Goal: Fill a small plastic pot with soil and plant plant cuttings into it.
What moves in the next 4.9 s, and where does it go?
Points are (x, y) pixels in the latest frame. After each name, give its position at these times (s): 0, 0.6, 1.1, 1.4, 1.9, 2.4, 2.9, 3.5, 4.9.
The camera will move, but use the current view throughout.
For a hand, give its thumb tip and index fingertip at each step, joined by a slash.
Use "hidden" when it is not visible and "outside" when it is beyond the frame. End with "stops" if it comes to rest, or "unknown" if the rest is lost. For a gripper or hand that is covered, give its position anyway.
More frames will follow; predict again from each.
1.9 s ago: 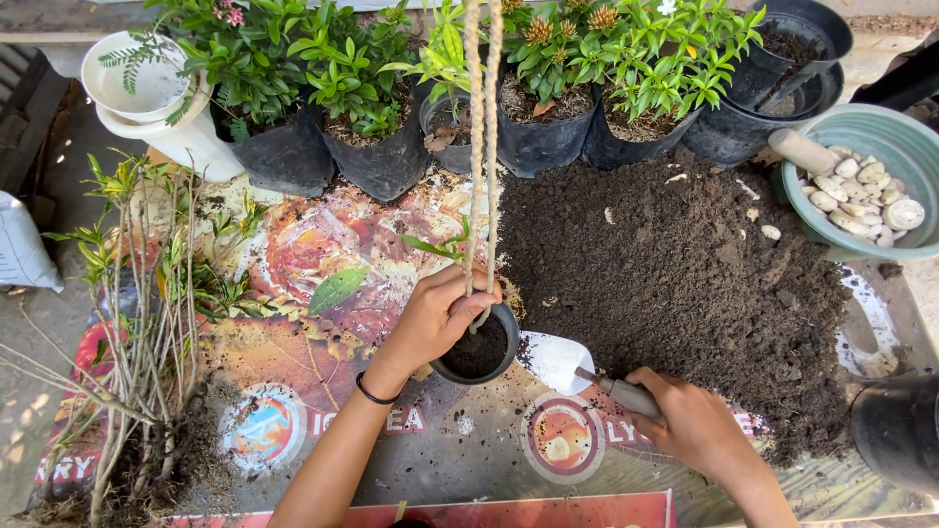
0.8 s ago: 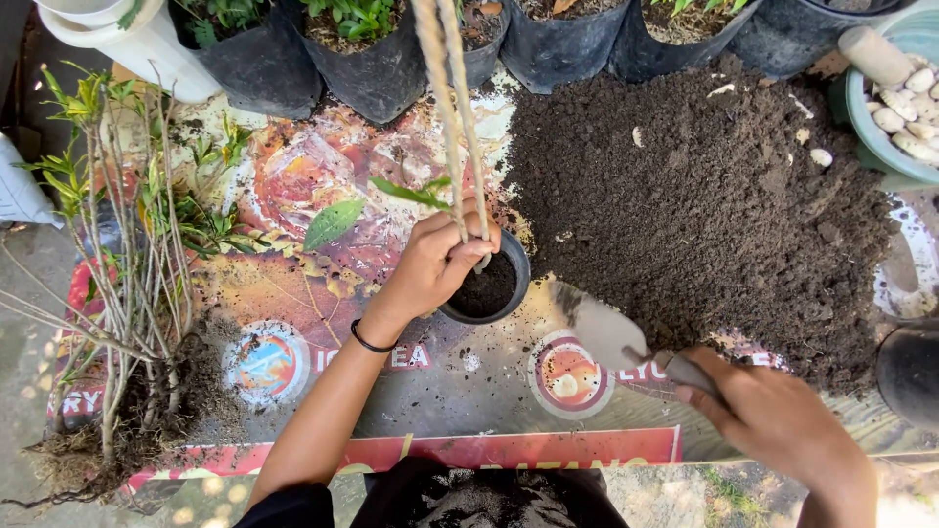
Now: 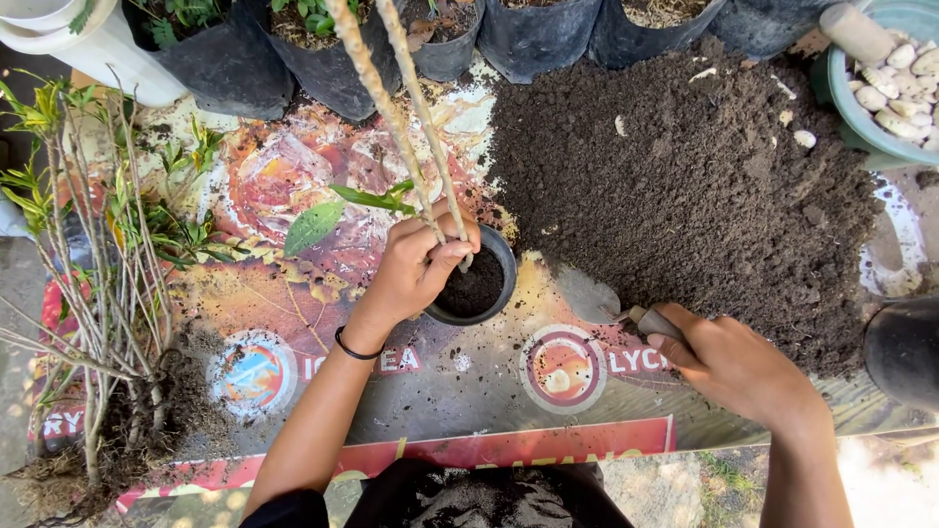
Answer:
metal trowel with wooden handle: (616, 311) (649, 296) (635, 275) (600, 268) (548, 242) (570, 242) (602, 357) (582, 333) (519, 236)
pair of long woody cuttings with a leafy shoot: (408, 132) (404, 127) (412, 118) (434, 132) (440, 142) (440, 145) (409, 141) (400, 148) (350, 150)
left hand: (473, 243)/(469, 245) (470, 242)/(466, 246) (473, 244)/(473, 243) (471, 242)/(474, 238) (472, 242)/(466, 241) (471, 246)/(466, 244) (469, 245)/(469, 248) (460, 240)/(455, 246) (417, 229)/(418, 238)
right hand: (652, 335)/(652, 331) (700, 343)/(698, 295) (722, 329)/(708, 255) (671, 318)/(654, 243) (651, 281)/(641, 257) (676, 274)/(624, 240) (675, 381)/(657, 348) (627, 355)/(606, 323) (551, 239)/(535, 251)

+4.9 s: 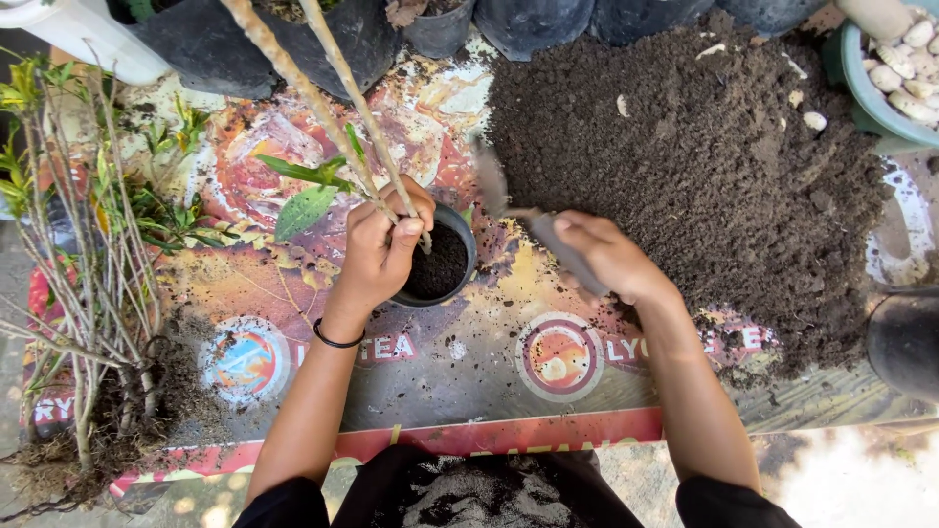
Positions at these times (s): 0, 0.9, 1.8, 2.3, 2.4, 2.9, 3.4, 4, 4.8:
metal trowel with wooden handle: (525, 217) (547, 276) (572, 394) (654, 311) (654, 312) (679, 299) (683, 299) (691, 290) (578, 241)
pair of long woody cuttings with a leafy shoot: (349, 125) (336, 134) (346, 131) (323, 137) (331, 137) (337, 140) (333, 142) (338, 146) (388, 152)
right hand: (559, 220)/(541, 232) (591, 291)/(565, 298) (642, 423)/(611, 380) (682, 341)/(690, 300) (685, 344)/(693, 307) (737, 348)/(735, 304) (742, 343)/(743, 300) (757, 334)/(759, 290) (658, 261)/(625, 216)

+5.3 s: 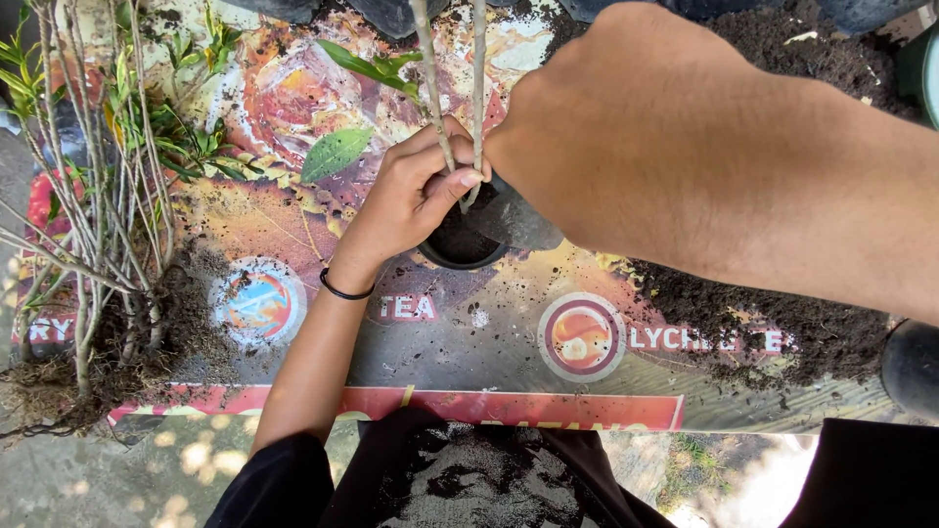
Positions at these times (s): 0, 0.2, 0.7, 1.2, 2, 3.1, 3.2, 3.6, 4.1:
metal trowel with wooden handle: (521, 220) (527, 218) (565, 206) (674, 358) (717, 306) (569, 197) (551, 208) (510, 218) (565, 182)
pair of long woody cuttings with a leafy shoot: (456, 95) (459, 100) (445, 92) (390, 92) (392, 91) (423, 105) (424, 106) (414, 99) (412, 103)
left hand: (480, 177)/(479, 172) (480, 177)/(482, 172) (476, 174)/(476, 175) (460, 167)/(460, 174) (460, 164)/(460, 172) (460, 166)/(460, 170) (460, 167)/(460, 170) (456, 164)/(456, 167) (456, 161)/(455, 165)
right hand: (608, 175)/(613, 165) (616, 172)/(621, 165) (626, 209)/(681, 179) (755, 401)/(743, 358) (782, 351)/(789, 313) (639, 212)/(642, 182) (633, 208)/(658, 204) (542, 229)/(492, 174) (510, 190)/(523, 186)

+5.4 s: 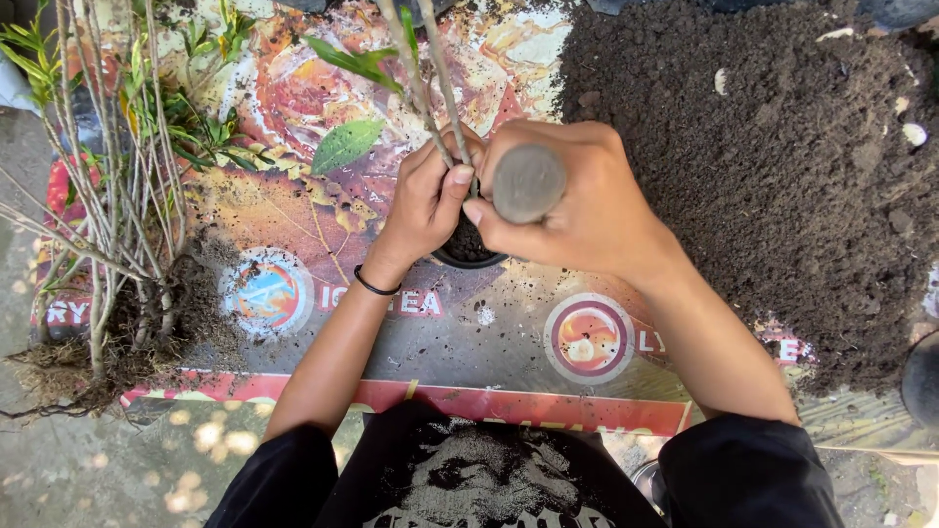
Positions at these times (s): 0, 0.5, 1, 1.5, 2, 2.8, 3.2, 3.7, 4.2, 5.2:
metal trowel with wooden handle: (525, 188) (545, 207) (521, 204) (525, 179) (572, 197) (527, 144) (502, 98) (476, 103) (522, 139) (547, 224)
pair of long woody cuttings with a leafy shoot: (431, 91) (427, 96) (420, 100) (422, 98) (419, 97) (409, 98) (398, 102) (391, 101) (382, 90) (339, 54)
left hand: (469, 165)/(471, 169) (464, 165)/(469, 167) (463, 163)/(469, 165) (461, 163)/(467, 165) (458, 166)/(466, 168) (461, 172)/(467, 174) (454, 171)/(463, 175) (452, 173)/(461, 176) (448, 176)/(457, 180) (458, 182)/(463, 178)
right hand: (484, 209)/(509, 194) (501, 207)/(528, 219) (491, 210)/(507, 197) (520, 187)/(521, 157) (544, 198)/(559, 185) (526, 171)/(525, 132) (538, 104)/(503, 54) (506, 90)/(480, 47) (547, 162)/(538, 112) (530, 268)/(535, 216)

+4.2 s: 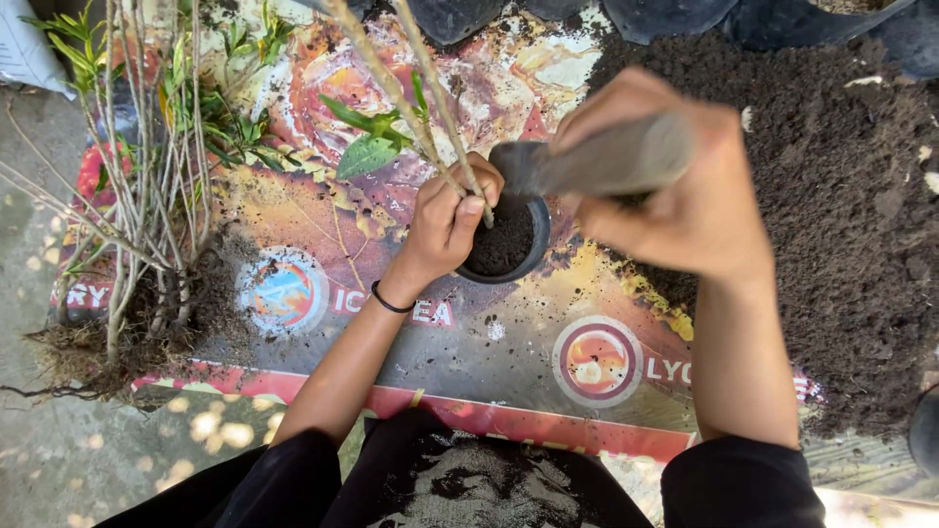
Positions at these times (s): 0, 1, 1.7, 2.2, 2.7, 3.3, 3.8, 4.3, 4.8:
metal trowel with wooden handle: (560, 166) (578, 249) (697, 251) (657, 347) (618, 342) (663, 291) (692, 338) (724, 347) (773, 335)
pair of long woody cuttings with a leafy shoot: (423, 106) (385, 69) (481, 74) (424, 114) (398, 109) (440, 89) (415, 98) (399, 112) (404, 106)
left hand: (480, 193)/(486, 196) (488, 199)/(492, 195) (509, 201)/(511, 191) (503, 272)/(496, 186) (515, 231)/(508, 225) stops
right hand: (584, 190)/(578, 140) (557, 290)/(567, 241) (781, 258)/(811, 220) (759, 399)/(757, 376) (657, 411)/(657, 350) (686, 342)/(684, 288) (723, 397)/(719, 342) (761, 403)/(760, 359) (839, 397)/(822, 343)

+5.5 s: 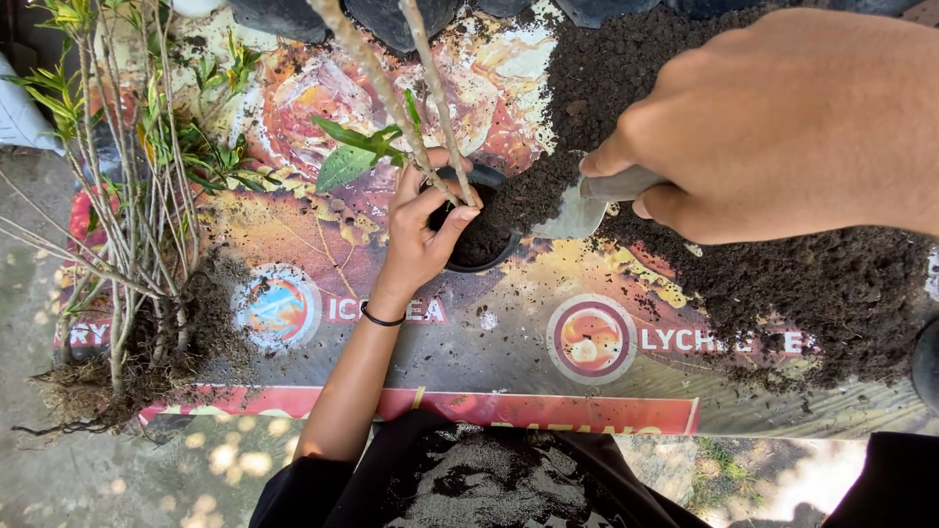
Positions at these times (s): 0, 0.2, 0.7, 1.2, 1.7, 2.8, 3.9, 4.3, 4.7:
metal trowel with wooden handle: (587, 191) (589, 202) (581, 200) (550, 199) (534, 188) (514, 153) (513, 224) (482, 255) (456, 170)
pair of long woody cuttings with a leafy shoot: (414, 100) (410, 99) (407, 100) (411, 103) (411, 105) (420, 106) (393, 108) (407, 109) (412, 88)
left hand: (481, 209)/(472, 203) (480, 209)/(472, 203) (478, 209)/(471, 203) (477, 208)/(469, 202) (470, 207)/(462, 200) (471, 209)/(462, 201) (459, 203)/(454, 192) stops
right hand: (680, 191)/(636, 161) (669, 201)/(626, 180) (666, 206)/(619, 176) (633, 202)/(637, 174) (550, 116)/(561, 145) (478, 92)/(511, 136) (436, 218)/(488, 230) (417, 259)/(465, 258) (396, 178)/(450, 198)

